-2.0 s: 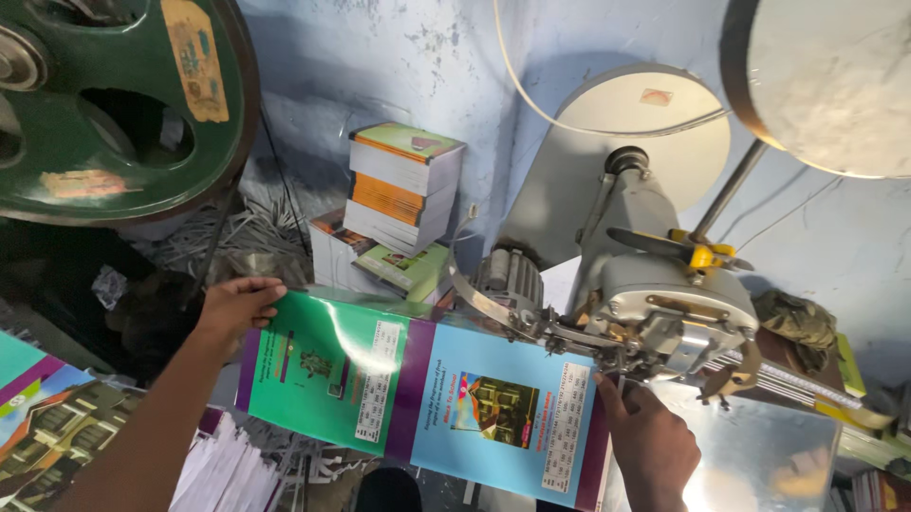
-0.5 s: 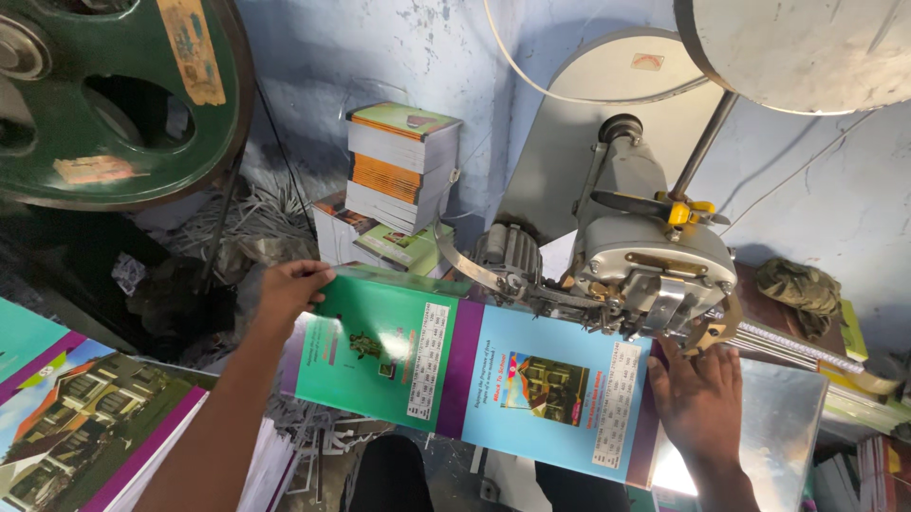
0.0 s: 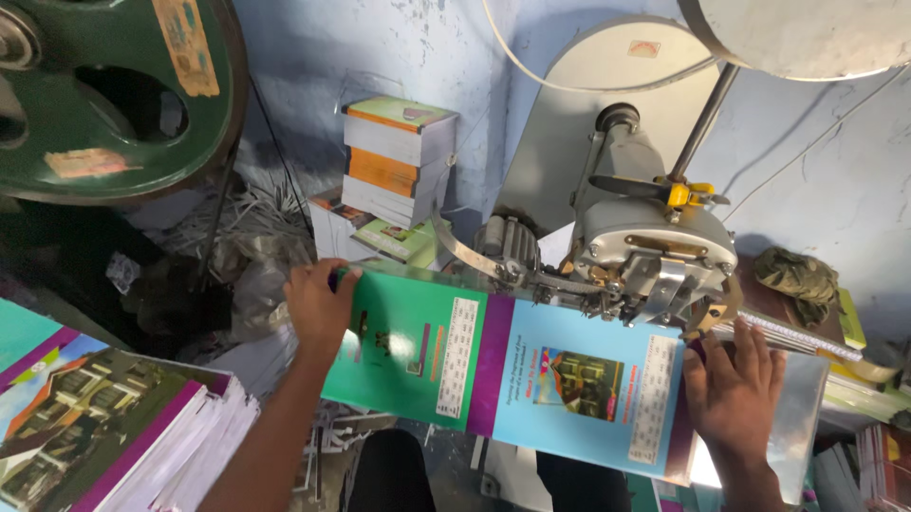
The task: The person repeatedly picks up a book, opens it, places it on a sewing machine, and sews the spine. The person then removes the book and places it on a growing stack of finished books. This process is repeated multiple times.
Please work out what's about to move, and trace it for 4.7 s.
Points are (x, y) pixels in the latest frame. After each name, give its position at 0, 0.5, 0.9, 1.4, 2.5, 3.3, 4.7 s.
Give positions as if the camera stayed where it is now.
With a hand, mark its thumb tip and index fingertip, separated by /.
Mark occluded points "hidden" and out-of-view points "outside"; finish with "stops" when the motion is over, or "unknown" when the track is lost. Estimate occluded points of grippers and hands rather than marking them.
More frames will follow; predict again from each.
green and blue book with purple bands: (491, 366) (520, 365) (530, 367) (536, 369) (581, 378) (637, 388) (702, 396)
left hand: (356, 274)/(343, 267) (382, 276)/(370, 263) (388, 278)/(377, 266) (395, 281)/(383, 268) (433, 292)/(421, 274) (467, 319)/(459, 293) (524, 337)/(521, 305)
right hand: (689, 360)/(706, 334) (726, 364)/(738, 328) (739, 361)/(751, 326) (697, 348)/(722, 319) (670, 347)/(683, 314) (672, 341)/(691, 332) (647, 349)/(660, 309)

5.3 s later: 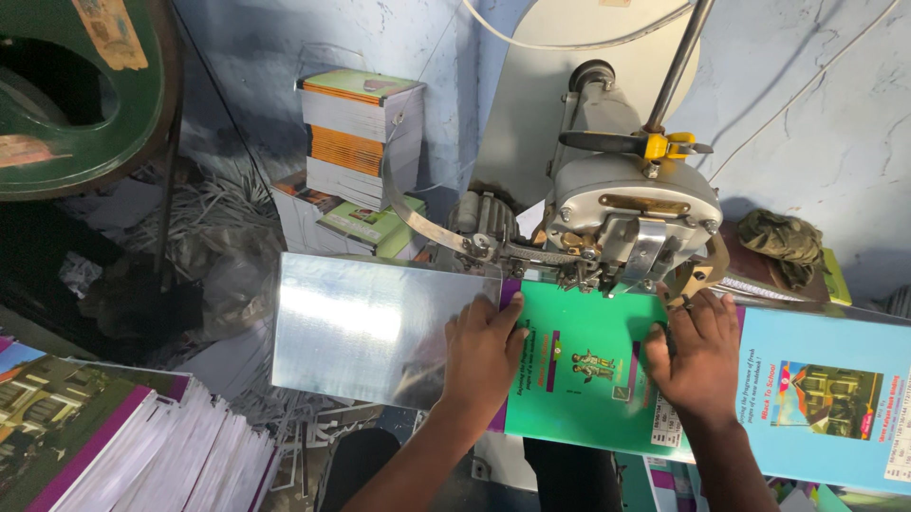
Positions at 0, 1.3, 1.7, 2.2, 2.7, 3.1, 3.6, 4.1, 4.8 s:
green and blue book with purple bands: (715, 381) (774, 395) (790, 396) (794, 398) (822, 404) (870, 445) outside outside outside
left hand: (525, 334)/(522, 298) (563, 351)/(563, 305) (574, 358)/(575, 309) (576, 358)/(576, 308) (596, 361)/(595, 312) (634, 385)/(634, 329) (702, 433)/(719, 392) (701, 431)/(712, 396) (694, 437)/(707, 404)
right hand: (652, 330)/(664, 291) (634, 333)/(648, 291) (646, 337)/(659, 294) (655, 342)/(666, 306) (794, 384)/(777, 310) (876, 412)/(883, 382) outside outside outside

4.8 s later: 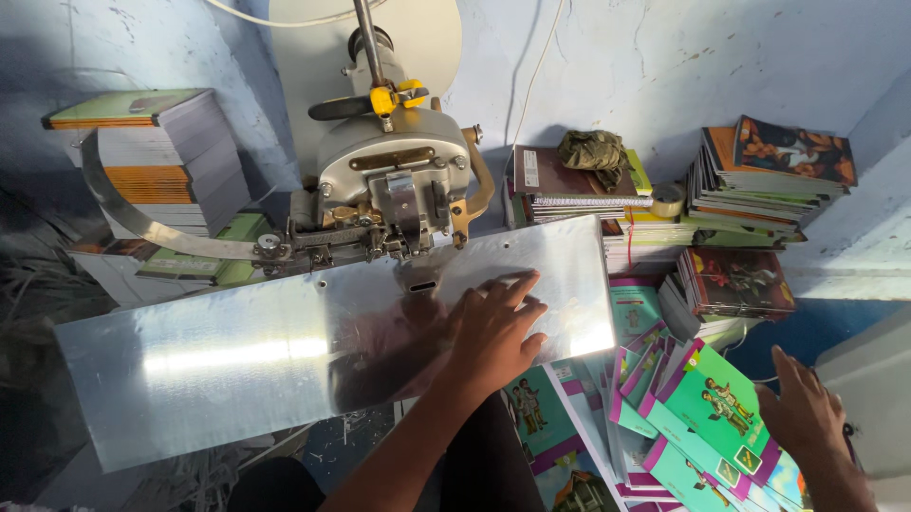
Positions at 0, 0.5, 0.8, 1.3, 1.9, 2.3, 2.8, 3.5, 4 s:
left hand: (540, 342)/(542, 310) (504, 338)/(501, 306) (424, 338)/(418, 314) (308, 331)/(292, 306) (194, 362)/(181, 334) (165, 401)/(144, 363) (28, 489)/outside outside outside
right hand: (756, 383)/(781, 343) (639, 306)/(640, 274) (509, 307)/(506, 275) (369, 315)/(349, 287) (225, 330)/(190, 303) (153, 350)/(133, 307) (163, 356)/(142, 310) (156, 377)/(138, 335) outside

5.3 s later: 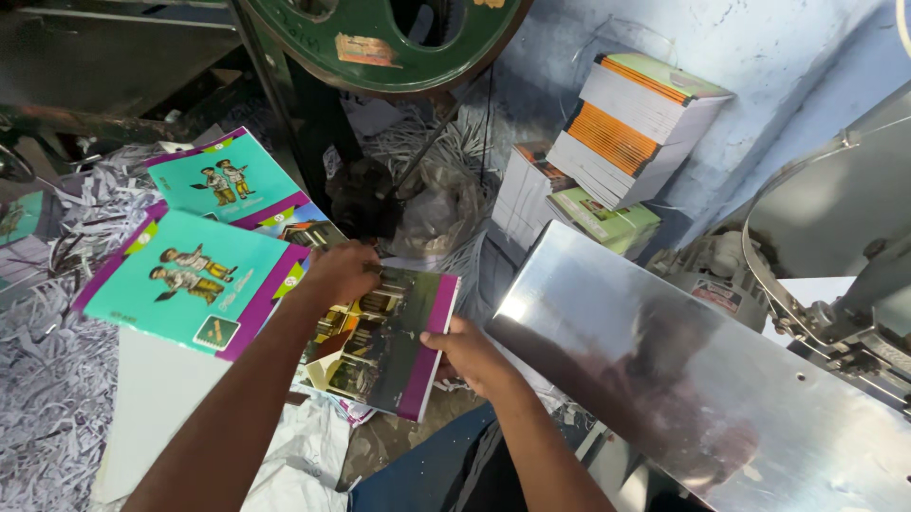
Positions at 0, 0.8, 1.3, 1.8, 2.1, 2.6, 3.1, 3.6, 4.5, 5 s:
turquoise and pale blue book with purple bands: (263, 302) (262, 303) (263, 305) (277, 301) (337, 299) (425, 289) (445, 286) (456, 265) (469, 238) (447, 240)
left hand: (374, 281)/(375, 265) (364, 289)/(374, 259) (361, 277)/(352, 259) (366, 255)/(357, 235) (395, 253)/(381, 225) (366, 231)/(330, 209) (316, 219)/(282, 215) (247, 236)/(255, 219) (275, 184)/(269, 169) (276, 175)/(272, 164)
right hand: (423, 335)/(423, 332) (425, 331)/(428, 315) (420, 344)/(440, 315) (436, 345)/(428, 341) (507, 355)/(492, 351) (616, 368)/(599, 360) (634, 374)/(618, 366) (644, 358)/(629, 353) (686, 381)/(694, 341) (700, 379)/(702, 368)

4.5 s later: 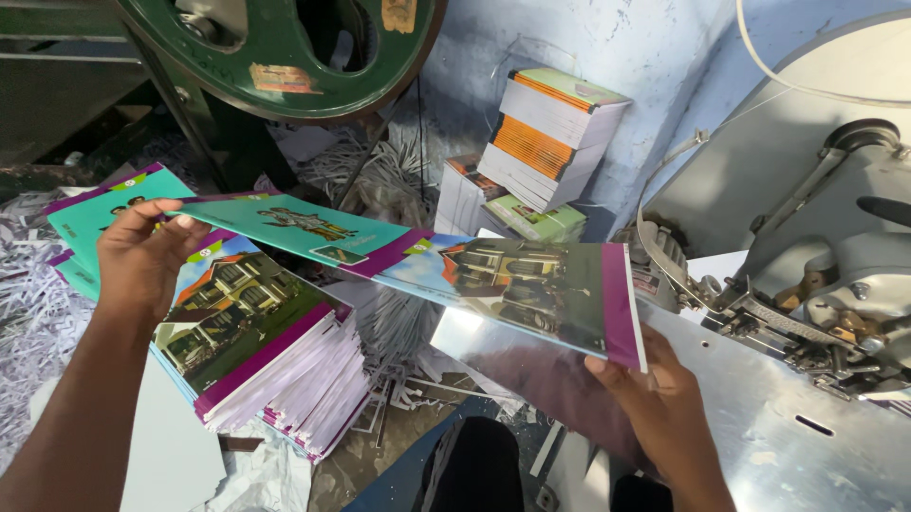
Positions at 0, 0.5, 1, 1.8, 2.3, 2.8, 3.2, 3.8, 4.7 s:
turquoise and pale blue book with purple bands: (387, 255) (365, 259) (376, 251) (418, 265) (445, 286) (498, 314) (532, 330) (579, 348) (592, 355)
left hand: (185, 221)/(177, 207) (186, 213)/(180, 202) (201, 157)/(195, 144) (295, 151)/(295, 143) (342, 170)/(341, 163) (394, 194)/(392, 188) (421, 206)/(418, 200) (458, 219)/(453, 211) (467, 224)/(463, 216)
right hand: (598, 364)/(606, 326) (612, 360)/(615, 350) (609, 345)/(596, 328) (616, 320)/(604, 318) (635, 330)/(666, 360) (704, 365)/(726, 410) (750, 387)/(775, 433) (816, 410)/(879, 376) (838, 426)/(880, 389)

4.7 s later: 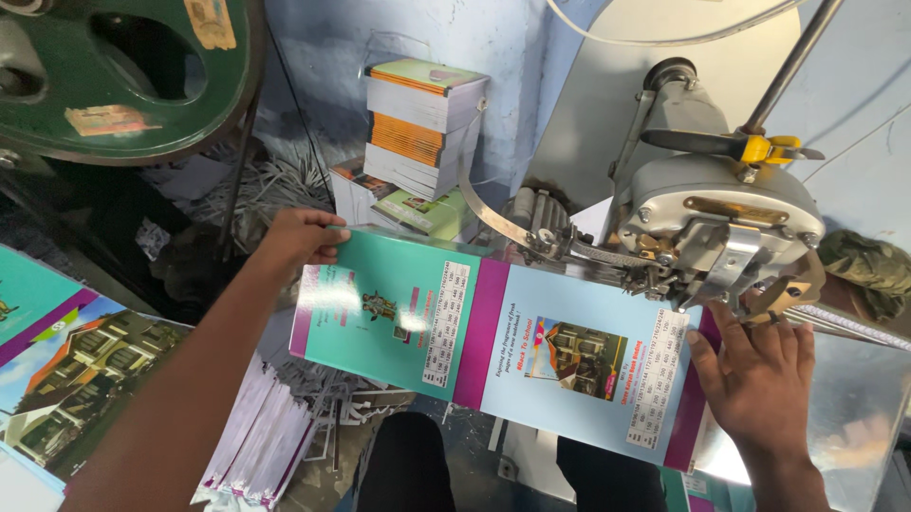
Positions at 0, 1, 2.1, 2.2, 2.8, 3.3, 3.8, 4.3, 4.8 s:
turquoise and pale blue book with purple bands: (481, 334) (538, 350) (596, 360) (599, 364) (604, 365) (641, 377) (689, 386) (695, 385) (748, 395)
left hand: (344, 235)/(341, 227) (392, 252)/(376, 235) (443, 260)/(423, 242) (447, 262)/(426, 244) (450, 264)/(423, 239) (475, 295)/(462, 266) (505, 313)/(501, 277) (510, 315)/(507, 276) (550, 323)/(553, 287)
right hand: (689, 343)/(716, 302) (764, 360)/(789, 326) (731, 344)/(754, 313) (733, 344)/(758, 326) (740, 341)/(766, 330) (699, 338)/(704, 293) (749, 348)/(760, 323) (757, 344)/(773, 323) (682, 333)/(700, 295)

